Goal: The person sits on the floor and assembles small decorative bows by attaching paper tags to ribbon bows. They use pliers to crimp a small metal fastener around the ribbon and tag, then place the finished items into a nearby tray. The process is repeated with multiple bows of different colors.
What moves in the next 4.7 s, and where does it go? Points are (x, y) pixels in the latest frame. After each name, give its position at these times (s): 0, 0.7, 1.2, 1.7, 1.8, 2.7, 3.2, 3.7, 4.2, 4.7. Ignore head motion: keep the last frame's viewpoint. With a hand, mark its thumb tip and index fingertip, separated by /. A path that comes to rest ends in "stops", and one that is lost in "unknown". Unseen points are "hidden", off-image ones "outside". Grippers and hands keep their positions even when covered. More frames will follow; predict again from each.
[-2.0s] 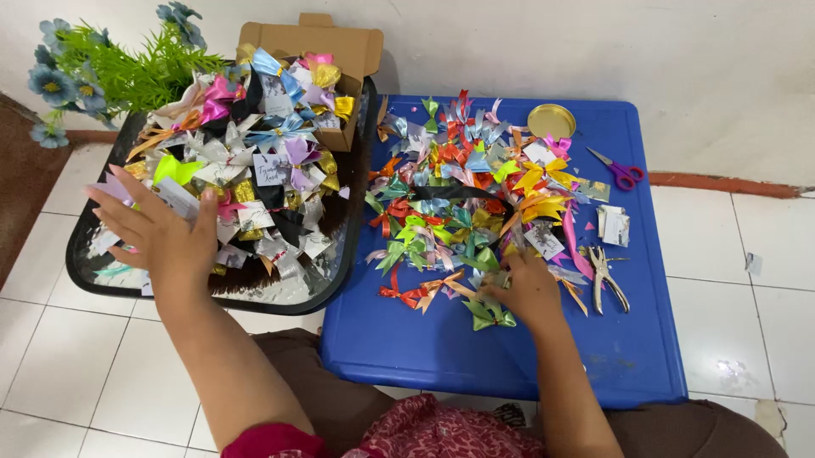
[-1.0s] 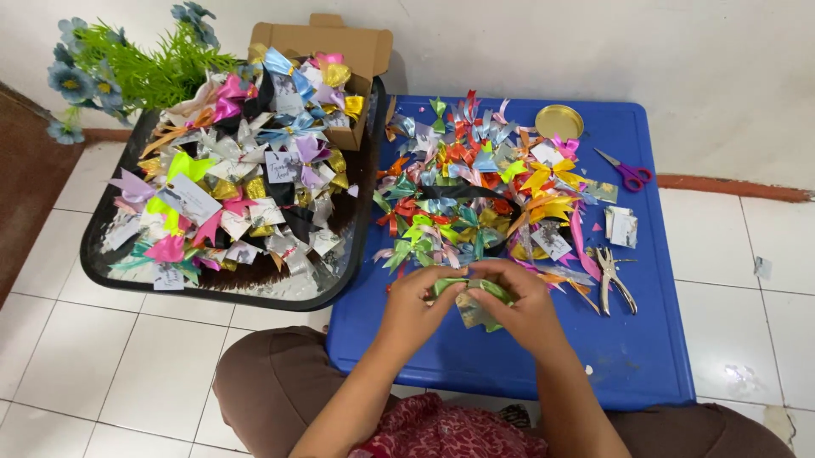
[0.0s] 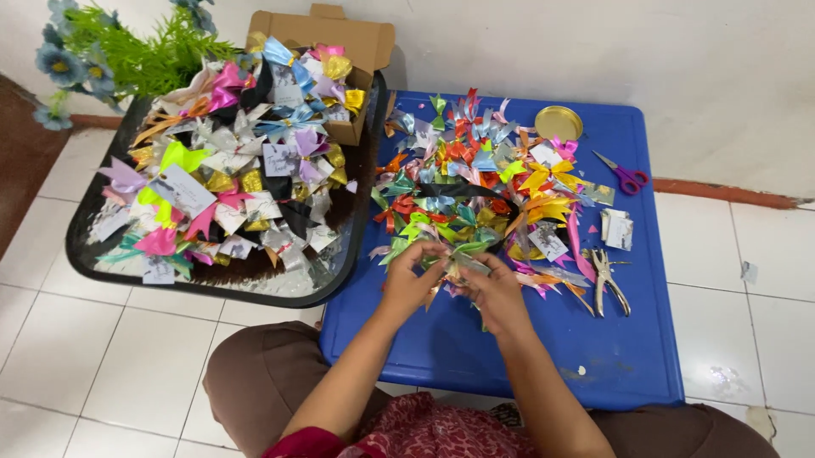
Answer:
light green bow with tag: (456, 261) (455, 258) (461, 258) (454, 274) (454, 274) (446, 272) (456, 281) (191, 158) (231, 132) hidden
left hand: (448, 264)/(446, 247) (439, 265)/(435, 258) (444, 269)/(440, 252) (428, 263)/(430, 244) (444, 275)/(438, 247) (429, 270)/(429, 245) (447, 290)/(441, 251) (164, 170)/(134, 147) (214, 129)/(216, 107) (317, 153)/(301, 133)
right hand: (462, 269)/(470, 258) (455, 268)/(463, 267) (461, 268)/(473, 270) (462, 276)/(457, 283) (461, 276)/(456, 283) (463, 300)/(454, 284) (458, 275)/(471, 258) (494, 260)/(495, 247) (507, 262)/(508, 247) (541, 266)/(539, 252)

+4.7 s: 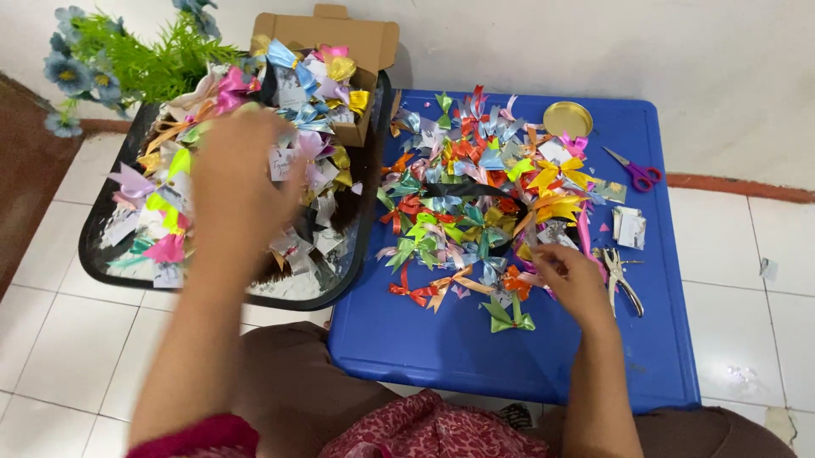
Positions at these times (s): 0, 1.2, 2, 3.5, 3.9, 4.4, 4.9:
orange ribbon bow: (516, 281) (513, 255) (488, 248) (535, 103) stops
pink and silver ribbons with photo tag: (555, 235) (555, 235) (555, 235) (565, 232) (576, 235) (576, 236) (567, 245)
left hand: (304, 152)/(288, 133) (441, 275)/(444, 258) (457, 288)/(462, 256) (485, 304)/(486, 284) (484, 304)/(486, 285) (483, 303)/(486, 281) (497, 316)/(491, 290)
right hand: (538, 265)/(536, 251) (526, 272)/(526, 261) (496, 265)/(496, 268) (549, 248)/(565, 223) (577, 240)/(576, 231) (581, 236)/(576, 227) (578, 238)/(579, 241)

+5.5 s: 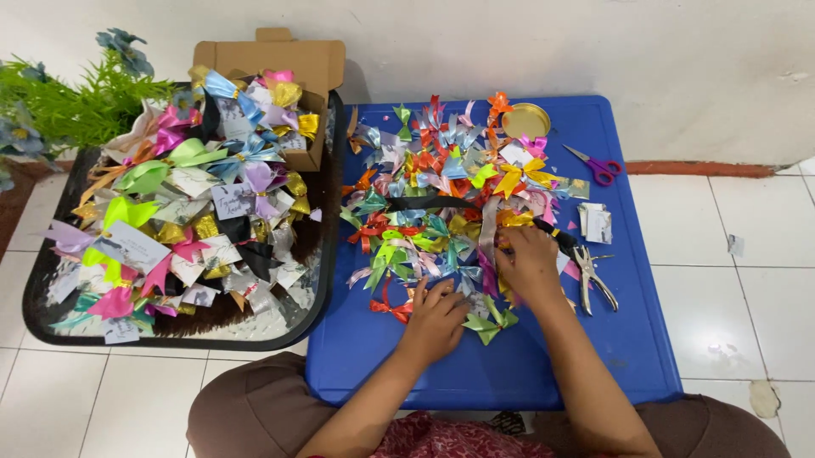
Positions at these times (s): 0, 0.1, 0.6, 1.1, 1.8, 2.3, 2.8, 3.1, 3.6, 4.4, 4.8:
pink and silver ribbons with photo tag: (497, 258) (499, 266) (536, 234) (533, 283) stops
neon green bow with tag: (484, 174) (484, 174) (484, 174) (484, 174) (484, 174) (478, 169) (497, 193) (464, 278) (462, 287) (452, 300) (228, 250)
left hand: (462, 318)/(468, 307) (460, 319)/(468, 308) (460, 316)/(468, 306) (462, 317)/(466, 308) (466, 315)/(463, 314) (464, 315)/(464, 313) (460, 330)/(472, 299) (453, 300)/(443, 273) (453, 307)/(454, 312) (456, 320)/(451, 289) (225, 265)/(206, 262)
right hand: (496, 251)/(502, 234) (497, 249)/(500, 242) (548, 224)/(544, 222) (528, 227)/(542, 208) (443, 219)/(459, 207) (473, 183)/(480, 159) (503, 200)/(505, 203) (466, 299)/(461, 269) (491, 280)/(479, 278) (450, 324)/(456, 264) (464, 324)/(466, 263)

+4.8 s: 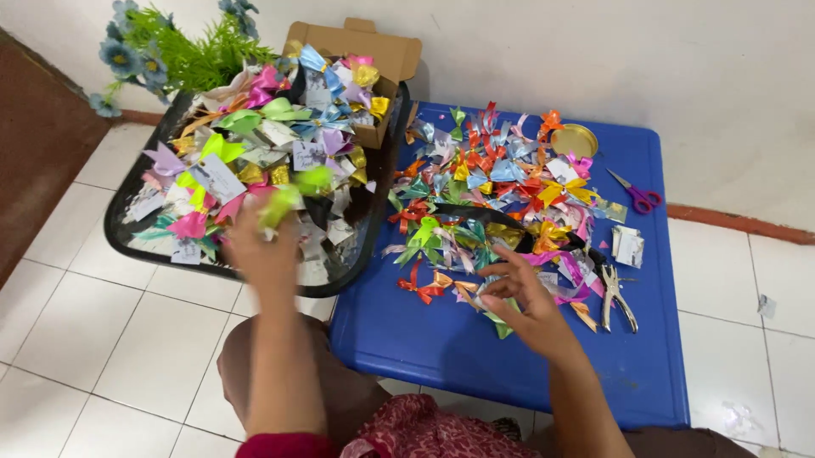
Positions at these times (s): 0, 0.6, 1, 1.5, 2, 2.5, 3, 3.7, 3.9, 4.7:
neon green bow with tag: (290, 198) (264, 164) stops
pink bow with white tag: (567, 169) (567, 169) (567, 169) (561, 168) (577, 144) (492, 265) (488, 266) (479, 270) (475, 268) (431, 251)
left hand: (287, 209)/(273, 204) (262, 177)/(196, 102) (265, 215)/(219, 199) (461, 327)/(466, 299) (453, 297)/(458, 277) (467, 269)/(462, 241) (473, 268)/(465, 249) (466, 269)/(455, 249) (461, 270)/(453, 255) (424, 253)/(412, 241)
right hand: (485, 300)/(495, 247) (492, 292)/(498, 246) (555, 251)/(554, 243) (552, 180)/(576, 160) (578, 149)/(584, 152) (505, 265)/(500, 243) (498, 261)/(504, 241) (494, 267)/(495, 261) (490, 265)/(497, 262) (422, 322)/(419, 317)

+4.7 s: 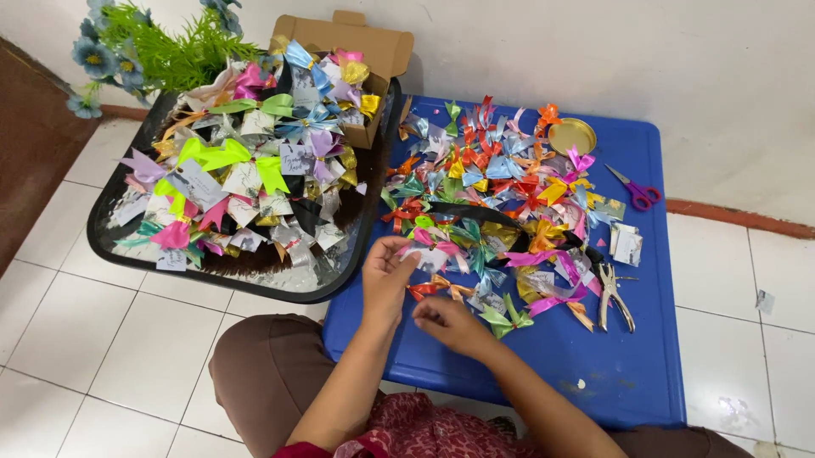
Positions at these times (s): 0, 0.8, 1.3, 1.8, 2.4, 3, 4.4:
pink bow with white tag: (427, 253) (231, 117) stops
small pale pink bow: hidden hidden hidden hidden (469, 239) (499, 222) hidden
left hand: (420, 256)/(408, 243) (210, 118)/(201, 87) (238, 149)/(222, 105) (430, 284)/(428, 245) (442, 288)/(448, 269) (441, 278)/(439, 258) (437, 282)/(429, 259)
right hand: (418, 324)/(415, 319) (432, 313)/(430, 308) (432, 310)/(430, 306) (446, 294)/(444, 286) (463, 251)/(470, 226) (511, 219)/(511, 210) (477, 234)/(476, 226)

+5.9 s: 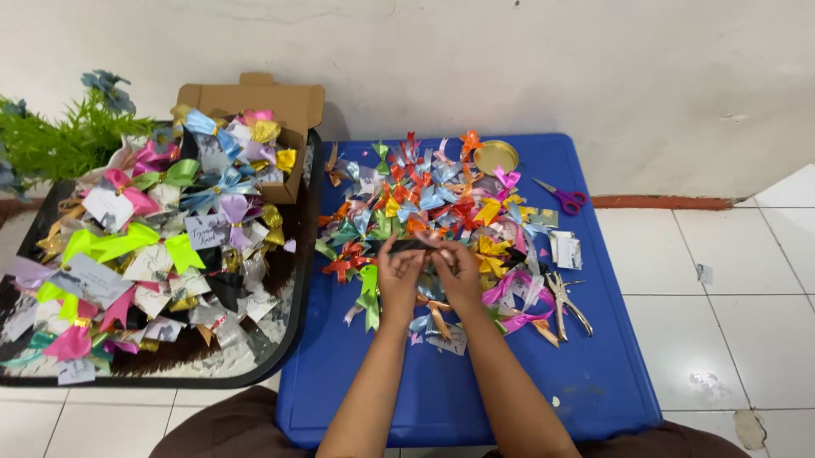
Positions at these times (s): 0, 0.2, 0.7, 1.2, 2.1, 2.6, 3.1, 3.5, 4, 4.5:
small pale pink bow: (429, 239) (423, 246) (415, 250) (440, 245) (454, 249) (445, 247) (443, 239) (442, 240) (446, 237) (447, 233)
left hand: (420, 258)/(392, 234) (421, 263)/(405, 244) (414, 253)/(407, 253) (423, 248)/(418, 246) (435, 258)/(438, 252) stops

